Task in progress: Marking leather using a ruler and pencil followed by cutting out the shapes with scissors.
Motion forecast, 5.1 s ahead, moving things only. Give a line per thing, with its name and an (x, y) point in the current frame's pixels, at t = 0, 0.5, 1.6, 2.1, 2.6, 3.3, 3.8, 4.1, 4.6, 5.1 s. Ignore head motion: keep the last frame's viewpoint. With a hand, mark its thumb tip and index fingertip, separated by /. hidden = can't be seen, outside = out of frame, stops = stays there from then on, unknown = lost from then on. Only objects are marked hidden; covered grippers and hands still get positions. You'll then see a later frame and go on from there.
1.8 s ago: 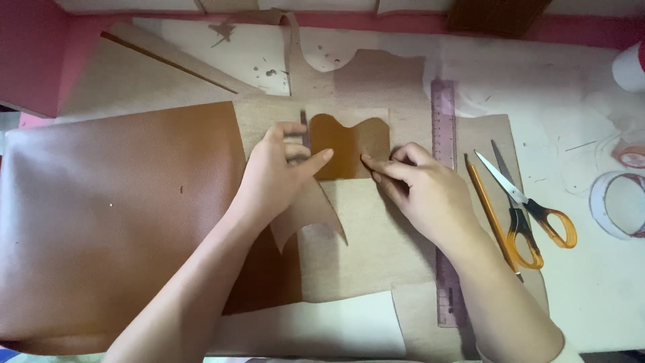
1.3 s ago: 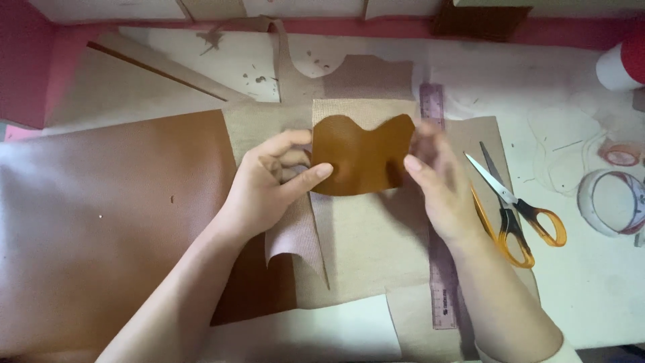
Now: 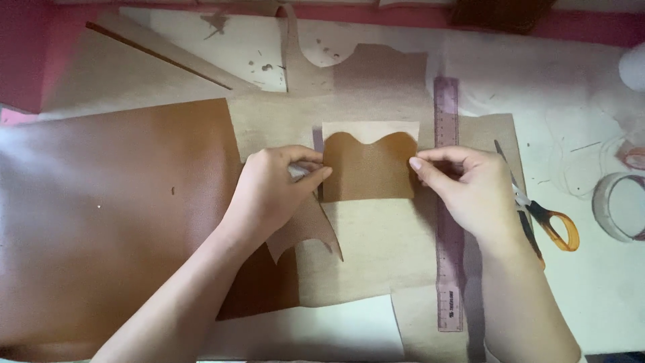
wavy-edged brown leather piece with pale backing: (369, 166) (369, 183) stops
squarish brown leather scrap: (305, 224) (305, 224) (334, 218) (369, 215) (351, 170) (319, 185) (309, 174) (299, 175) (349, 208) (405, 210)
orange and black scissors: (530, 207) (530, 207) (530, 207) (530, 207) (530, 207) (530, 207) (526, 233) (539, 246) (501, 243) (444, 195)
left hand: (319, 172)/(323, 163) (323, 188)/(325, 175) (350, 166)/(345, 138) (340, 169)/(362, 171) (333, 166)/(308, 166) (319, 169)/(317, 138) (311, 154)/(311, 130) (303, 154)/(303, 132) (351, 192)/(334, 187) (308, 130)/(326, 140)
right hand: (421, 165)/(418, 158) (415, 181)/(416, 170) (365, 217)/(362, 213) (421, 186)/(423, 190) (480, 139)/(497, 123) (534, 248)/(565, 231) (530, 263)/(559, 255) (563, 276)/(566, 249) (457, 243)/(459, 221) (435, 216)/(469, 209)

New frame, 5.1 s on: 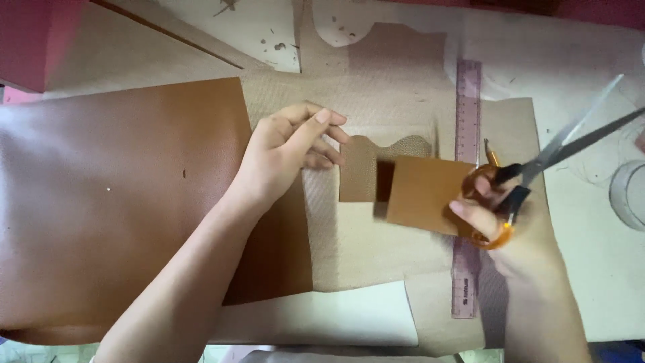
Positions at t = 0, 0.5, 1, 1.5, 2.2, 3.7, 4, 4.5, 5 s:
squarish brown leather scrap: (431, 196) (396, 222) (373, 167) (394, 185) (395, 164) (384, 203) (400, 172) (392, 147) (373, 148)
orange and black scissors: (529, 169) (605, 187) outside (641, 269) (542, 256) (473, 255) (472, 245) (451, 240) (433, 232)
left hand: (326, 113)/(343, 124) (362, 211)/(364, 201) (352, 185)/(351, 185) (370, 208)/(383, 188) (379, 181)/(385, 167) (368, 198)/(364, 207) (357, 156)/(384, 159) (378, 170)/(363, 163) (385, 178)/(369, 169)
right hand: (452, 204)/(488, 197) (465, 227)/(472, 223) (562, 243)/(598, 215) (467, 247)/(479, 240) (427, 265)/(451, 262) (454, 295)/(483, 302) (442, 277)/(455, 310) (417, 263)/(427, 289) (400, 264)/(409, 287)

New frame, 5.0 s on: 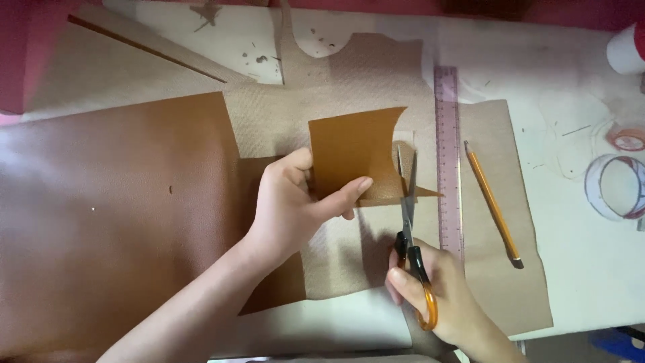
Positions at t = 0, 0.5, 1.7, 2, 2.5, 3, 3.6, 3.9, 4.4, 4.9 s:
squarish brown leather scrap: (353, 156) (351, 160) (346, 158) (349, 165) (352, 170) (354, 173) (354, 175) (354, 176) (354, 176) (357, 181)
orange and black scissors: (408, 237) (397, 235) (390, 232) (391, 233) (391, 231) (390, 227) (389, 224) (390, 222) (389, 221) (398, 213)
left hand: (366, 185)/(350, 177) (366, 185)/(352, 178) (358, 177)/(352, 172) (359, 178)/(354, 183) (363, 182)/(345, 199) (364, 186)/(337, 207) (365, 187)/(341, 205) (366, 187)/(339, 209) stops
right hand: (387, 267)/(397, 290) (378, 261)/(388, 277) (371, 258)/(386, 278) (371, 260)/(391, 284) (371, 258)/(389, 280) (371, 255)/(386, 277) (370, 255)/(384, 281) (377, 254)/(384, 278) (371, 250)/(380, 271) (381, 247)/(386, 271)

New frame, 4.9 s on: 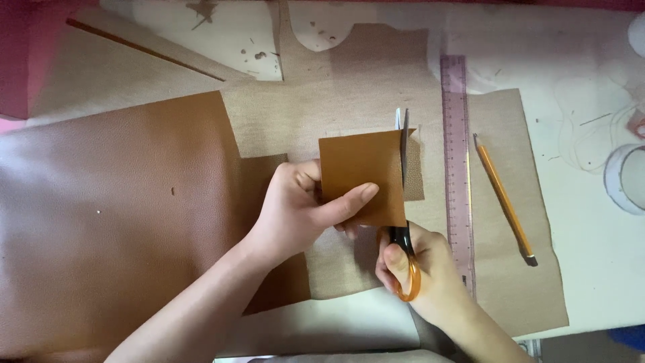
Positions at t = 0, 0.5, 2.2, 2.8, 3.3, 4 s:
squarish brown leather scrap: (362, 178) (362, 179) (437, 240) (437, 249) (437, 249) (441, 221)
orange and black scissors: (403, 212) (401, 215) (533, 217) outside (505, 237) (581, 197)
left hand: (371, 193)/(346, 211) (371, 193)/(350, 209) (457, 252)/(447, 272) (427, 220)/(419, 232) (393, 200)/(390, 205) (421, 218)/(415, 181)
right hand: (386, 249)/(392, 271) (372, 244)/(388, 265) (467, 232)/(455, 252) outside (461, 232)/(494, 231) (466, 234)/(507, 220)

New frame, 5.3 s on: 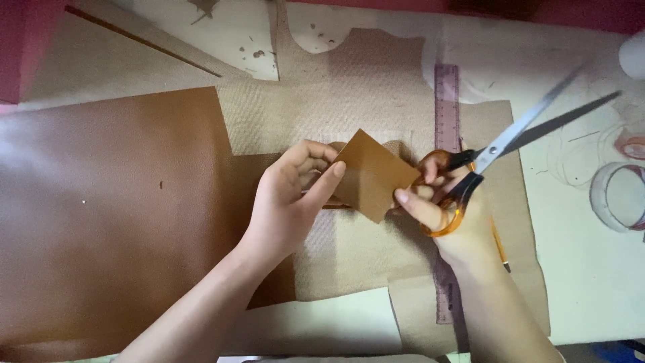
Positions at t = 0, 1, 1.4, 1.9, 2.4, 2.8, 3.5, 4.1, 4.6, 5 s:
squarish brown leather scrap: (374, 175) (375, 194) (387, 197) (427, 166) (511, 92) (529, 91) (528, 93) (502, 106) (493, 109) (492, 111)
orange and black scissors: (483, 161) (478, 178) (495, 185) (542, 166) (617, 111) outside outside (627, 135) (620, 128) (615, 123)
stitched brown leather card holder: (494, 7) (494, 7) (494, 7) (494, 7) (494, 7) (525, 11) (473, 82) (491, 95) (506, 98) (501, 97)
left hand: (335, 170)/(336, 163) (359, 192)/(347, 185) (366, 197)/(345, 199) (369, 181)/(376, 178) outside (484, 2)/outside (440, 80)/(441, 75) (450, 96)/(452, 90) stops
right hand: (398, 189)/(428, 178) (401, 207)/(431, 193) (410, 208)/(439, 204) (451, 179)/(490, 176) (528, 109)/(555, 116) (546, 113)/(577, 122) (554, 109)/(598, 120) (531, 113)/(563, 135) (521, 119)/(555, 137) (518, 118)/(552, 133)

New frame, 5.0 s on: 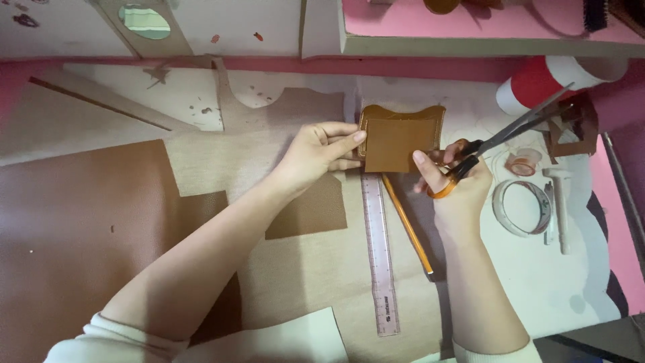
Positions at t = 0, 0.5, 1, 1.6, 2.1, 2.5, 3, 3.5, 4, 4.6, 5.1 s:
squarish brown leather scrap: (400, 145) (398, 144) (395, 146) (392, 144) (390, 151) (387, 153) (359, 122) (362, 139) (378, 151) stops
orange and black scissors: (481, 149) (479, 152) (478, 151) (495, 171) (494, 167) (492, 162) (443, 157) (385, 190) (466, 172) stops
stitched brown leather card holder: (401, 134) (401, 133) (399, 135) (401, 133) (399, 138) (398, 139) (373, 106) (385, 125) (396, 134) stops
left hand: (361, 136)/(366, 130) (359, 136)/(364, 130) (357, 140)/(361, 134) (355, 138)/(359, 135) (358, 142)/(358, 138) (359, 144)/(356, 141) (335, 115)/(326, 110) (340, 128)/(333, 121) (351, 139)/(343, 133) (352, 137)/(350, 128) (355, 142)/(355, 131)
right hand: (416, 149)/(443, 159) (417, 152)/(445, 164) (413, 153)/(442, 162) (417, 151)/(452, 156) (408, 154)/(454, 152) (411, 159)/(451, 157) (402, 174)/(411, 174) (358, 214)/(367, 245) (398, 175)/(420, 185) (398, 170)/(425, 181) (396, 169)/(423, 181)

